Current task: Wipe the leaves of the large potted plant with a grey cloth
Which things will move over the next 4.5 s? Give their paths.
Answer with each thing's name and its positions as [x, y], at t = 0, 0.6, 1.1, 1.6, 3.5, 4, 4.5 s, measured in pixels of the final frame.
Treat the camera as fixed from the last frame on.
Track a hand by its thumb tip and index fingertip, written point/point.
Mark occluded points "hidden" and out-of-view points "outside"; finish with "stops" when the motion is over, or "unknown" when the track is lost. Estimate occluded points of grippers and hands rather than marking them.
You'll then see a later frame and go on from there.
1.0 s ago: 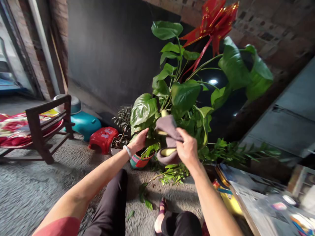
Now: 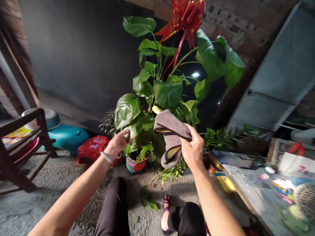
grey cloth with yellow-green lining: [171, 134] [149, 133] [169, 143] [172, 146] [202, 163] [194, 171] hidden
left hand: [131, 131]/[130, 127] [142, 143]/[140, 141] [140, 145]/[136, 144] [137, 146]/[134, 147] [178, 145]/[176, 145] [177, 149]/[175, 150] [195, 141]/[189, 136]
right hand: [179, 135]/[177, 124] [163, 141]/[153, 128] [179, 152]/[172, 140] [181, 155]/[176, 143] [203, 151]/[203, 154] [200, 166]/[197, 165] unknown

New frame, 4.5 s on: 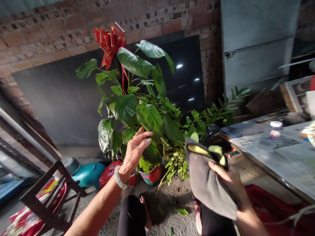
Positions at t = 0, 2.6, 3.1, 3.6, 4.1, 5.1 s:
grey cloth with yellow-green lining: hidden [139, 167] [139, 167] [131, 168] [134, 167] [131, 134]
left hand: [153, 138]/[152, 134] [137, 167]/[132, 164] [137, 168]/[132, 168] [128, 171]/[123, 171] [131, 166]/[132, 162] [127, 144]/[124, 142]

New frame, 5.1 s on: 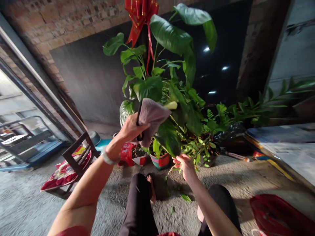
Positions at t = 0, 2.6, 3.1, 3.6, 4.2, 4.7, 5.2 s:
grey cloth with yellow-green lining: [153, 118] [158, 175] [173, 166] [212, 98] [195, 99] [197, 119] [196, 147]
left hand: [148, 127]/[145, 125] [154, 179]/[159, 172] [164, 173]/[167, 162] [213, 107]/[208, 104] [190, 108]/[188, 103] [191, 123]/[189, 120] [190, 142]/[194, 139]
right hand: [175, 155]/[176, 156] [188, 140]/[189, 138] unknown

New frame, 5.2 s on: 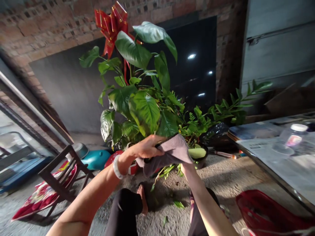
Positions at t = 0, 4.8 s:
grey cloth with yellow-green lining: [170, 153] [161, 194]
left hand: [163, 149]/[169, 144] [158, 193]/[161, 185]
right hand: [176, 148]/[178, 149] [187, 155]/[183, 159]

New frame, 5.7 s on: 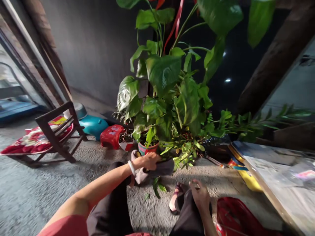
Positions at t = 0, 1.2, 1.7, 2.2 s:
grey cloth with yellow-green lining: [150, 168] [162, 157] [158, 154] [152, 142]
left hand: [153, 171]/[156, 168] [152, 143]/[154, 139] [140, 136]/[148, 138] [138, 136]/[147, 138]
right hand: [190, 181]/[191, 181] [158, 150]/[165, 147] [154, 146]/[162, 141] [147, 138]/[154, 132]

